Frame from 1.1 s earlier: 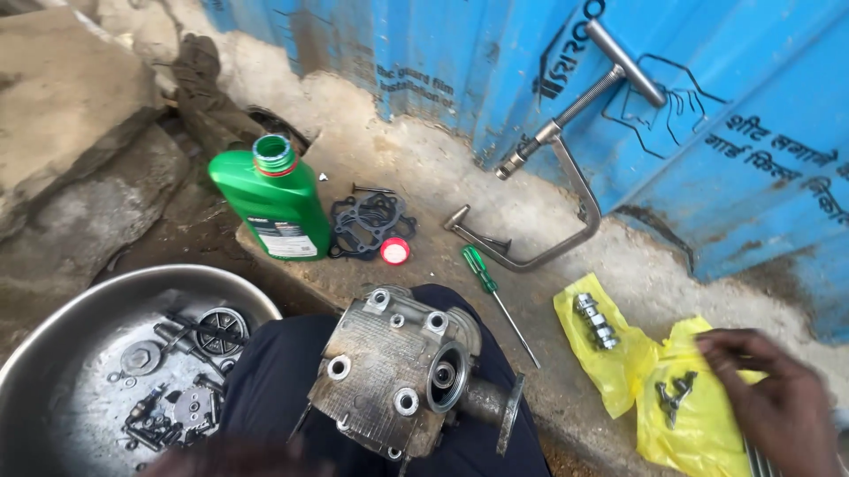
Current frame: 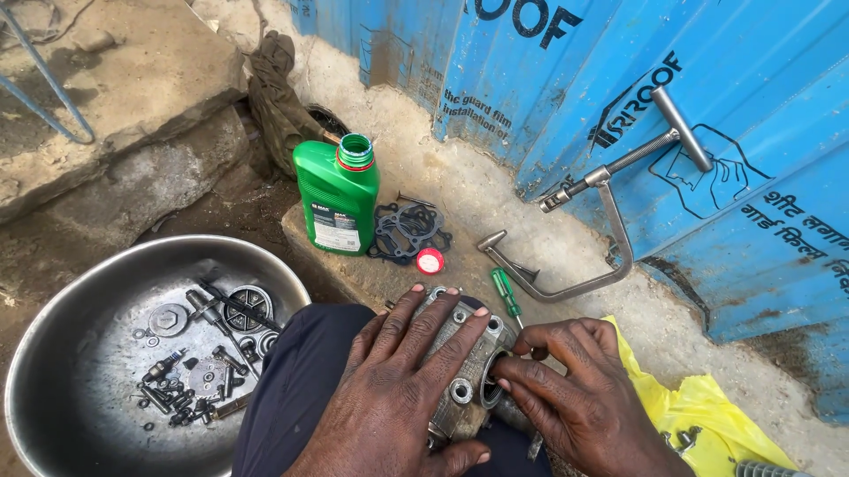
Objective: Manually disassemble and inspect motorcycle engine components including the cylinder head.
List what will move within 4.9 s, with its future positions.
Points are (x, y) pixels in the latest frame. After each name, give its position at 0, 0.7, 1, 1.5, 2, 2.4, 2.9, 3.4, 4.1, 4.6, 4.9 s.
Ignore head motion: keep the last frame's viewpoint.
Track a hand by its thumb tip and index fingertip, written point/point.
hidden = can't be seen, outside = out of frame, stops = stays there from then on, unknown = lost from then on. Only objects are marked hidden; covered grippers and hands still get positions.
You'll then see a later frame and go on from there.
grey metal cylinder head: (444, 371) (444, 370) (442, 372) (413, 374) (420, 375) (444, 379) (446, 370) stops
left hand: (481, 456)/(475, 314) (480, 453)/(476, 316) (478, 452)/(474, 314) (442, 368)/(468, 327) (456, 377)/(476, 320) (492, 446)/(478, 316) (476, 452)/(466, 309) (468, 455)/(460, 314) (465, 454)/(458, 313) (469, 450)/(461, 310) (486, 453)/(467, 311)
right hand: (507, 394)/(503, 367) (503, 397)/(503, 360) (522, 401)/(518, 362) (776, 455)/(764, 442) (753, 456)/(756, 456) (728, 391)/(724, 386) (508, 389)/(507, 375) (499, 388)/(496, 375) (497, 399)/(490, 374) (493, 394)/(492, 372) (508, 391)/(512, 365)

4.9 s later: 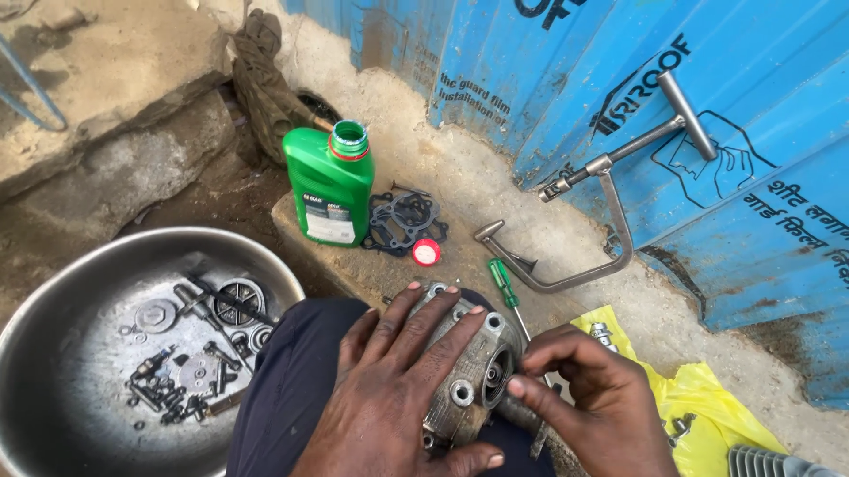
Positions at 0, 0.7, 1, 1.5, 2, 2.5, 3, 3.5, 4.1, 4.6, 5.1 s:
grey metal cylinder head: (447, 370) (458, 354) (460, 352) (457, 349) (458, 346) (458, 345) (460, 342) (461, 348) (464, 353) (463, 322) (397, 277)
left hand: (491, 462)/(473, 315) (496, 397)/(456, 274) (493, 400)/(454, 286) (487, 400)/(452, 287) (490, 395)/(453, 285) (488, 392)/(453, 292) (486, 387)/(451, 298) (478, 384)/(510, 329) (478, 410)/(507, 354) (499, 368)/(468, 261) (402, 276)/(376, 225)
right hand: (512, 395)/(516, 368) (506, 361)/(508, 312) (504, 365)/(511, 322) (500, 366)/(512, 331) (503, 364)/(510, 325) (498, 365)/(510, 327) (504, 360)/(509, 326) (537, 391)/(540, 346) (531, 397)/(539, 359) (563, 312)/(557, 293) (557, 277)/(485, 273)

